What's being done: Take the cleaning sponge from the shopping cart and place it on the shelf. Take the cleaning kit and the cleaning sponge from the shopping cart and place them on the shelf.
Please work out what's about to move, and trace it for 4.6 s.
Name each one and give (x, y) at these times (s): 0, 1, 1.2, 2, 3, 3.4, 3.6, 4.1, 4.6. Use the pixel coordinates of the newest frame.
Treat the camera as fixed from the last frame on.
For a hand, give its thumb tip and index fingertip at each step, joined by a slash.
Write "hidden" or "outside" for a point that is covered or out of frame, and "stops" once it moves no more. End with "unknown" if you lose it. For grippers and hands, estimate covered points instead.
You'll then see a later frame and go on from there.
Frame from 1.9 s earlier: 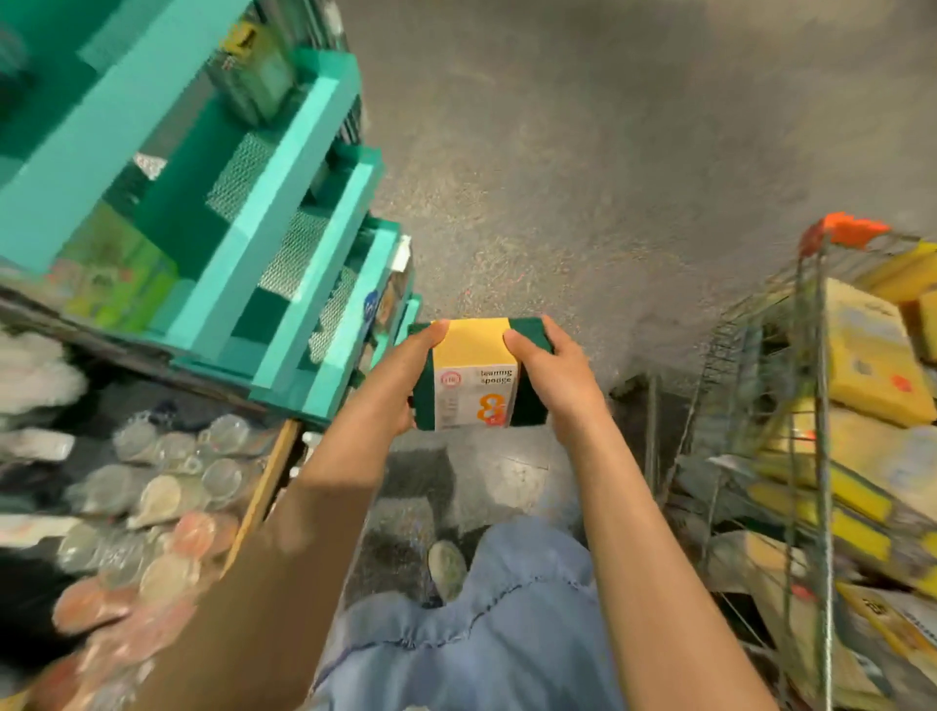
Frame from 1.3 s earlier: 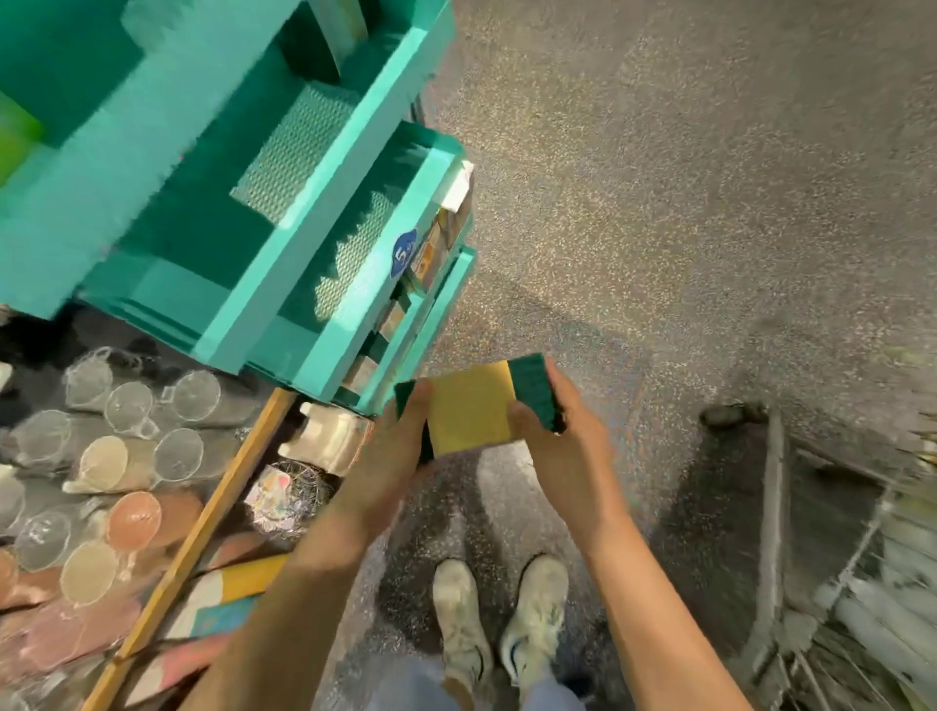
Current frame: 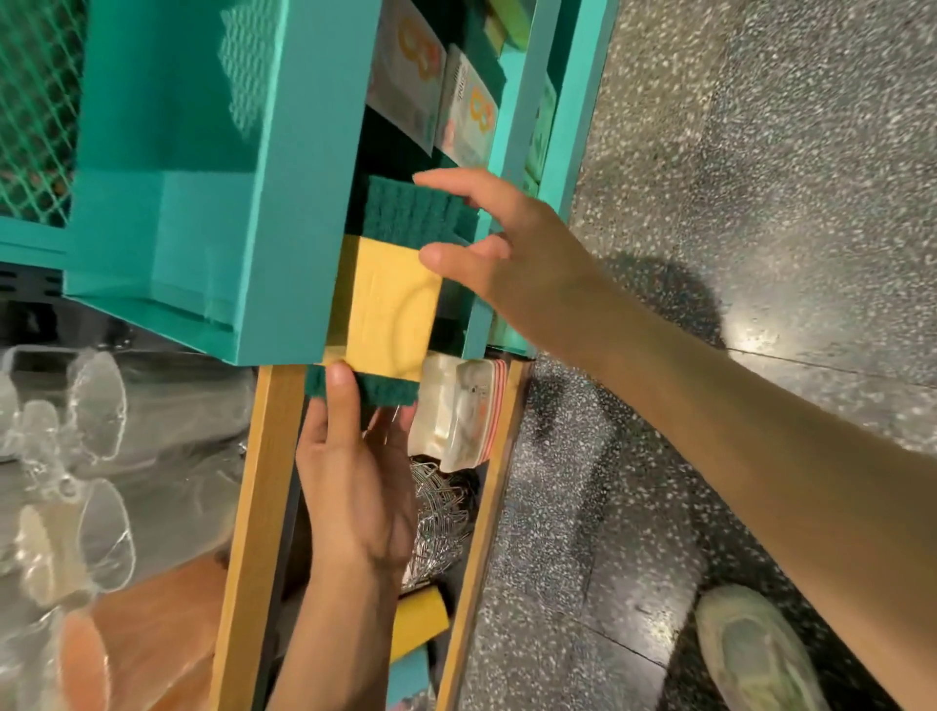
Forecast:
green scouring sponge pack with yellow and white sleeve: (389, 298) (376, 252) stops
left hand: (341, 368)/(370, 344) (319, 345)/(363, 343) (485, 345)/(503, 362) unknown
right hand: (428, 249)/(410, 184) (469, 235)/(435, 179) (621, 206)/(613, 219) unknown

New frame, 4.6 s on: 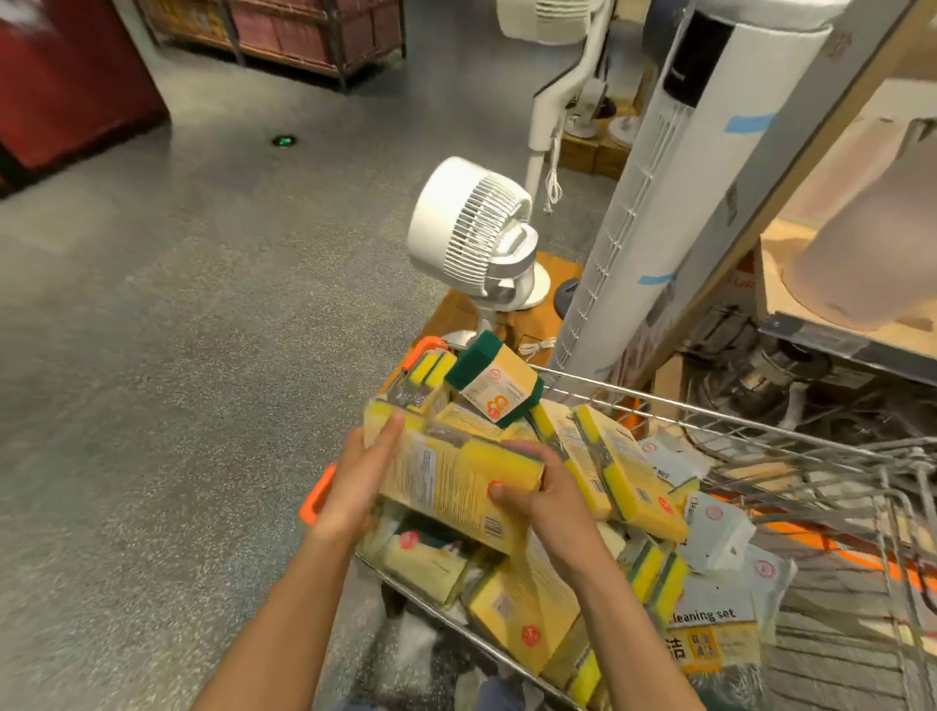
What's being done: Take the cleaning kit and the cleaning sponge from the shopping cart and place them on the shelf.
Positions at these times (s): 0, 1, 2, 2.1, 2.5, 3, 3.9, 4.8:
yellow-backed cleaning set pack: (451, 474) outside outside outside outside outside outside outside
left hand: (401, 412)/(405, 425) outside outside outside outside outside outside outside
right hand: (488, 486)/(501, 443) outside outside outside outside outside outside outside

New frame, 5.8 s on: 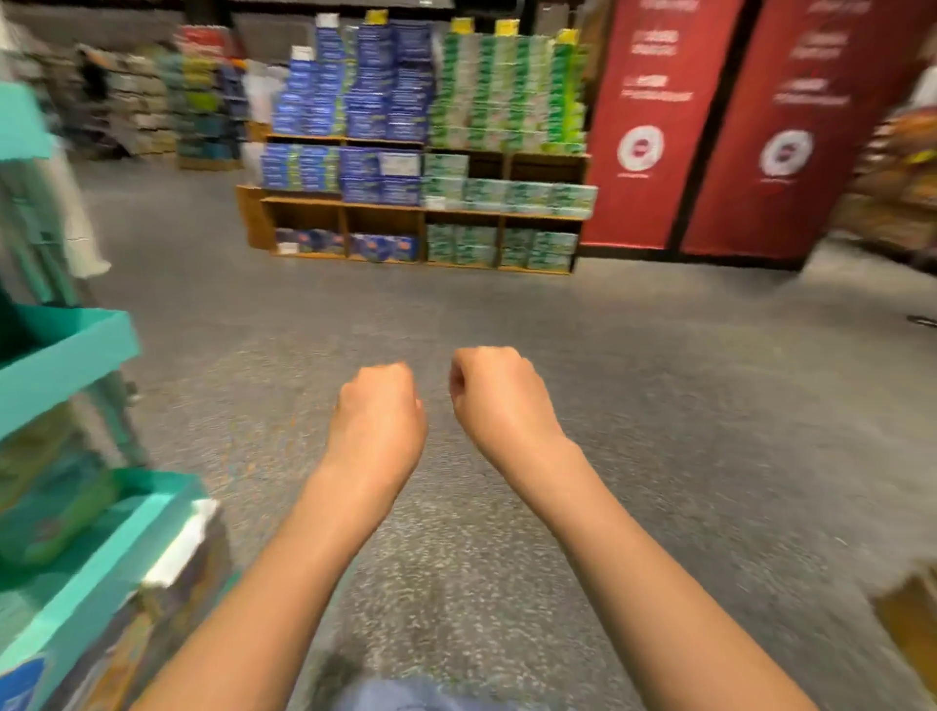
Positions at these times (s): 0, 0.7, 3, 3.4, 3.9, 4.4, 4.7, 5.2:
yellow-backed cleaning set pack: hidden hidden hidden hidden outside (521, 87) (241, 287) (56, 487)
left hand: (400, 386)/(399, 390) outside unknown
right hand: (472, 374)/(455, 375) outside unknown

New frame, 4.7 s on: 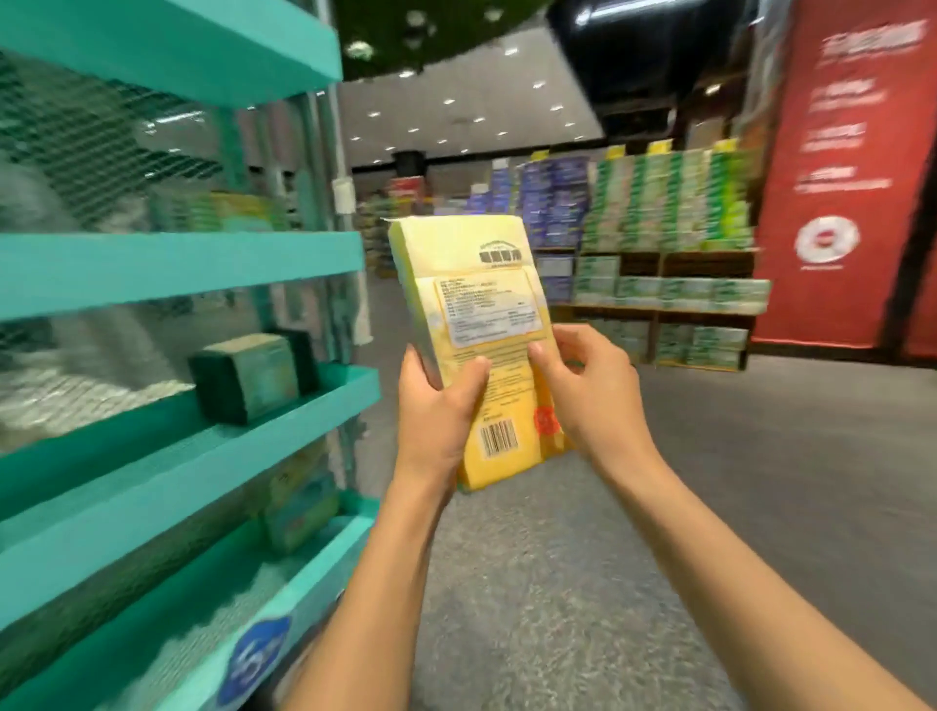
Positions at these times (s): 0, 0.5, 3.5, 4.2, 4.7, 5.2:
yellow-backed cleaning set pack: (480, 349) (350, 471) (214, 535) stops
left hand: (484, 364)/(458, 339) (386, 530)/(333, 484) (206, 586)/(199, 610) (711, 389)/(705, 400) unknown
right hand: (532, 342)/(530, 329) (347, 539)/(339, 505) (311, 538)/(311, 548) (813, 426)/(814, 433) unknown

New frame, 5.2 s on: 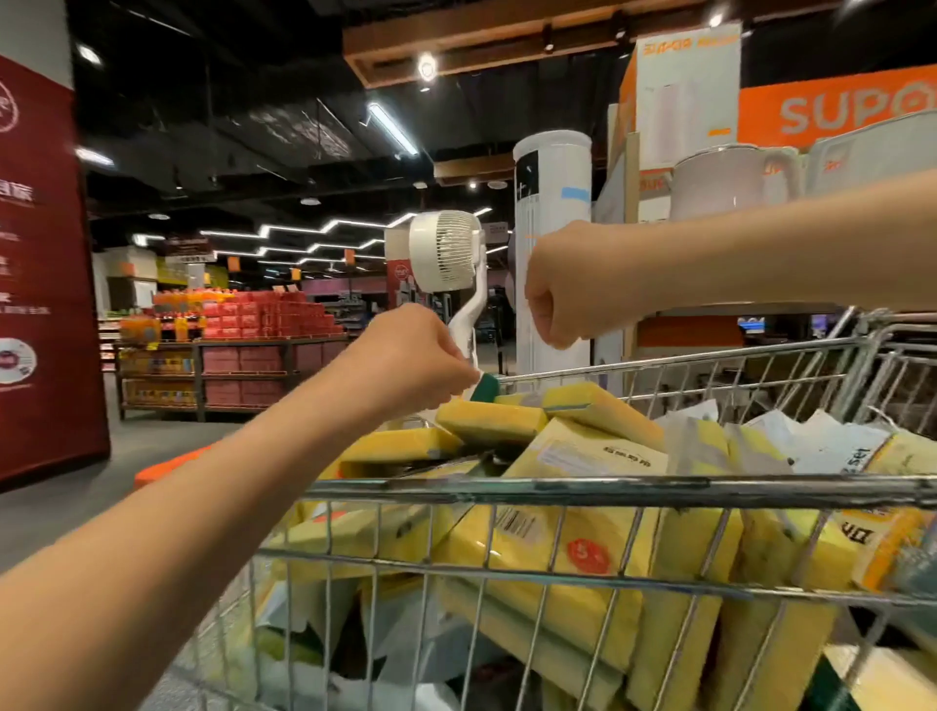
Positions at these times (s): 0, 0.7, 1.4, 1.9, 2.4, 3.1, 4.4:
yellow-backed cleaning set pack: (603, 412) (578, 405) (584, 354) (441, 253) hidden hidden hidden
left hand: (475, 367)/(469, 387) (553, 408)/(590, 386) (557, 370)/(570, 353) (333, 289)/(371, 235) unknown
right hand: (552, 332)/(553, 324) (598, 437)/(581, 400) (604, 338)/(617, 328) (381, 153)/(455, 222) outside unknown

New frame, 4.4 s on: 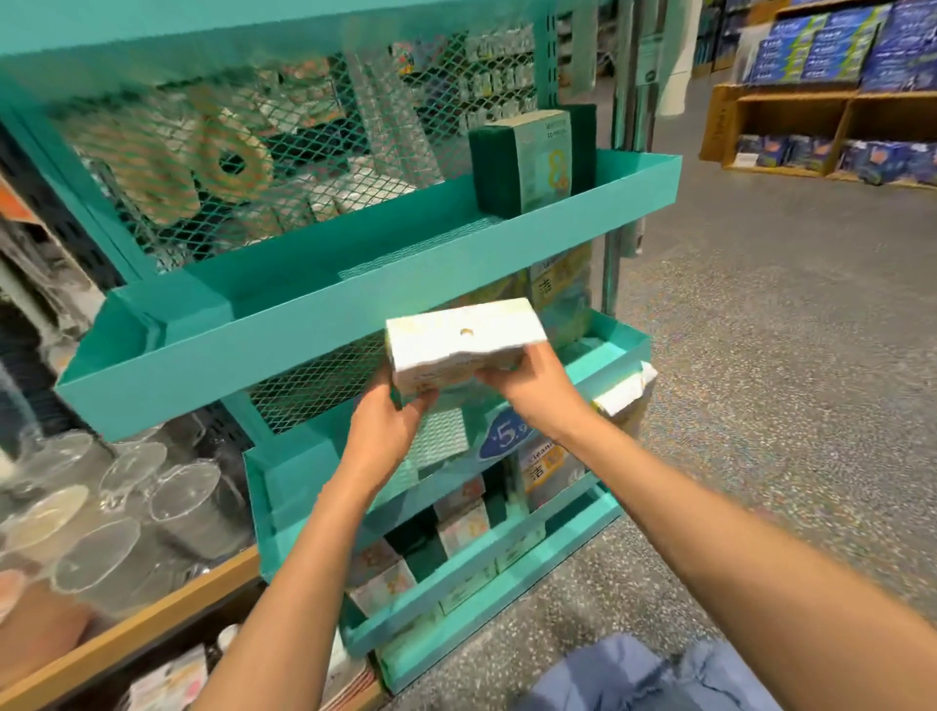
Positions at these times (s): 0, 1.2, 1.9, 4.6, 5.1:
yellow-backed cleaning set pack: (466, 352) (422, 371) (411, 363) hidden hidden
left hand: (433, 386)/(419, 376) (391, 376)/(390, 370) (384, 375)/(376, 386) unknown
right hand: (474, 370)/(478, 327) (450, 331)/(466, 355) (454, 334)/(463, 356) unknown

